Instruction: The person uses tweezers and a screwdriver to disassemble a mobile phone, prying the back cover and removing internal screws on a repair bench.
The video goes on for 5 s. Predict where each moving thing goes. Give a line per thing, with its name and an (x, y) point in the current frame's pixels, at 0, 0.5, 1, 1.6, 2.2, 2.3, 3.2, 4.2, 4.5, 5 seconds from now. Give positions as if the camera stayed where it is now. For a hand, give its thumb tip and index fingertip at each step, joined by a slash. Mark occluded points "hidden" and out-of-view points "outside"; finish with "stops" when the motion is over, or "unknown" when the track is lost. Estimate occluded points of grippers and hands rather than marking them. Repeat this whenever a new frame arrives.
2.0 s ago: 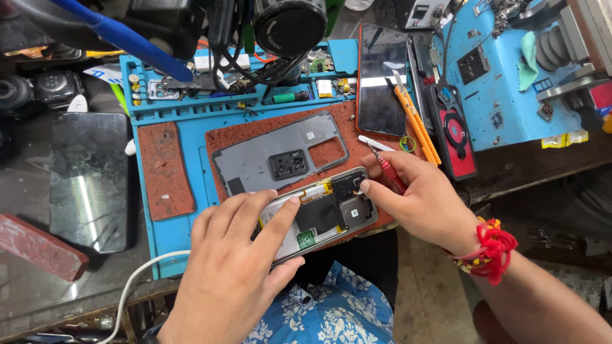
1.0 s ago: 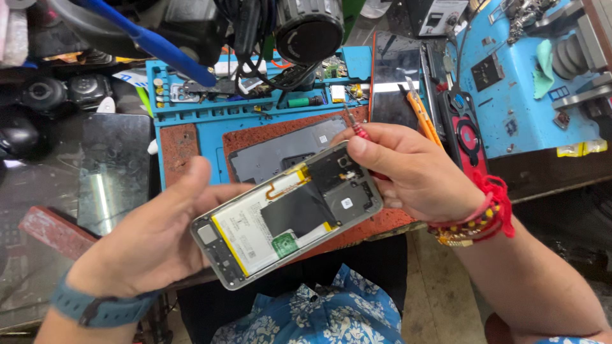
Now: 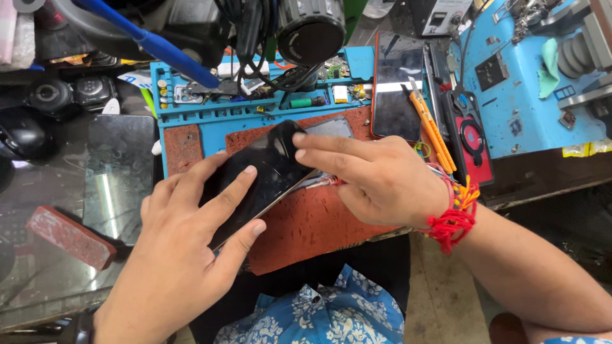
opened phone with exposed battery: (251, 186) (252, 183) (285, 227) (316, 219) (312, 226) (313, 228) (311, 233) (313, 237) (309, 227) (311, 197)
red precision screwdriver: (337, 180) (333, 162) (393, 175) (404, 181) (391, 217) (389, 217) (376, 222) (288, 157) (324, 150) (401, 180)
left hand: (256, 231)/(251, 175) (255, 228)/(247, 169) (246, 227)/(269, 234) (265, 239)/(281, 210) (280, 280)/(265, 206) (282, 290)/(256, 198) (280, 288)/(250, 204) (286, 291)/(251, 206) (278, 278)/(250, 212) (272, 188)/(273, 176)
right hand: (348, 176)/(307, 151) (347, 169)/(303, 134) (371, 189)/(347, 164) (389, 198)/(376, 179) (389, 225)/(378, 204) (388, 225)/(378, 200) (382, 228)/(384, 209) (296, 165)/(287, 142) (309, 171)/(308, 145) (378, 203)/(368, 183)

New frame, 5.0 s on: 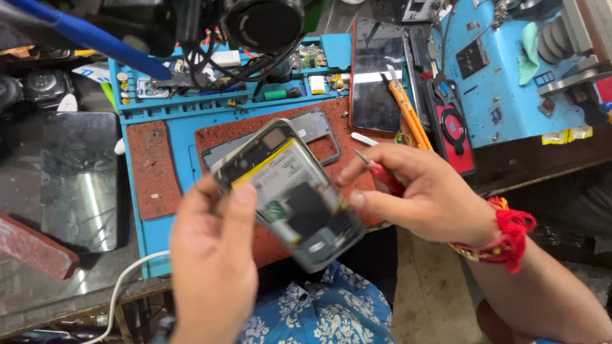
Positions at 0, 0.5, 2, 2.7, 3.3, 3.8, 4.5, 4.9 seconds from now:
opened phone with exposed battery: (289, 196) (303, 242) (287, 224) stops
red precision screwdriver: (382, 175) (412, 207) (349, 184) (352, 183) (355, 182) (354, 181) (360, 181) (359, 181)
left hand: (246, 188)/(249, 174) (332, 199)/(328, 195) (328, 259)/(313, 199) (329, 249)/(311, 198) (336, 254)/(320, 203) (331, 260)/(317, 198) (331, 263)/(317, 199) (324, 259)/(320, 196)
right hand: (360, 200)/(350, 179) (430, 216)/(410, 196) (359, 199)/(360, 171) (389, 199)/(351, 181) (372, 187)/(384, 183) (371, 184)/(391, 182) (372, 198)/(375, 168) (374, 207)/(367, 173)

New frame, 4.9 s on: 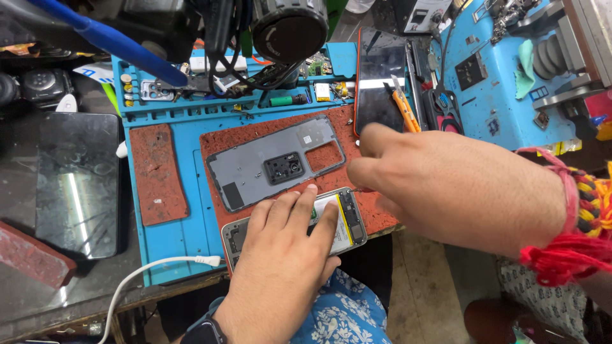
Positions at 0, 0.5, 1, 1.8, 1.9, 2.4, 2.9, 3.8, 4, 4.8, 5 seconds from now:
red precision screwdriver: (369, 185) (369, 185) (367, 198) (360, 203) (360, 204) (360, 204) (360, 205) (375, 195) (371, 198) stops
left hand: (333, 264)/(330, 201) (336, 262)/(332, 182) (341, 261)/(328, 193) (340, 264)/(326, 199) (339, 264)/(326, 199) (339, 263)/(326, 198) (337, 265)/(324, 202) (282, 193)/(291, 173) (278, 198)/(290, 167) (327, 242)/(319, 205) (327, 243)/(318, 205)
right hand: (386, 212)/(378, 178) (383, 200)/(373, 170) (382, 208)/(387, 197) (367, 216)/(391, 209) (368, 214)/(390, 208) (384, 227)/(385, 201) (377, 225)/(385, 205) (383, 205)/(399, 196) (381, 205)/(399, 199) (394, 213)/(391, 195) (379, 219)/(367, 181)

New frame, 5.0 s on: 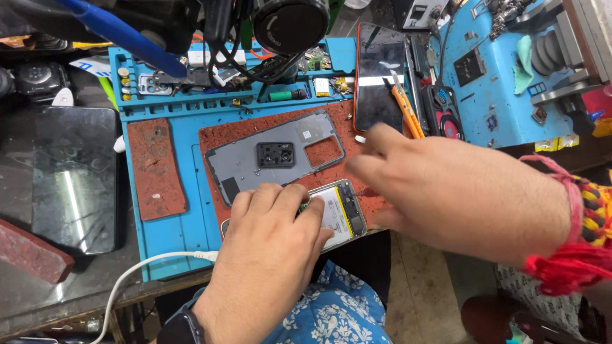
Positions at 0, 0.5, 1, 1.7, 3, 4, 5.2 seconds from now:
opened phone with exposed battery: (295, 224) (293, 224) (307, 220) (295, 223) stops
left hand: (326, 239)/(317, 201) (331, 228)/(325, 198) (310, 195)/(305, 193) (322, 223)/(316, 199) (347, 225)/(343, 190) (337, 206)/(336, 196) (334, 261)/(328, 201)
right hand: (378, 215)/(366, 177) (388, 208)/(393, 195) (384, 210)/(400, 196) (395, 206)/(412, 203) (389, 210)/(393, 199) (376, 217)/(388, 201) (394, 232)/(405, 224)

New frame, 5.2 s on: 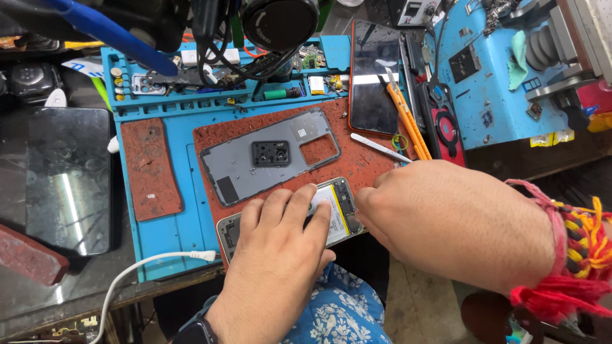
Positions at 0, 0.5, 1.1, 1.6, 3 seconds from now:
left hand: (330, 261)/(323, 201) (330, 260)/(323, 200) (329, 262)/(324, 198) (334, 261)/(325, 197) (336, 258)/(329, 215)
right hand: (390, 231)/(401, 222) (385, 238)/(382, 219) (378, 241)/(374, 217) (374, 244)/(365, 211) (392, 225)/(401, 215)

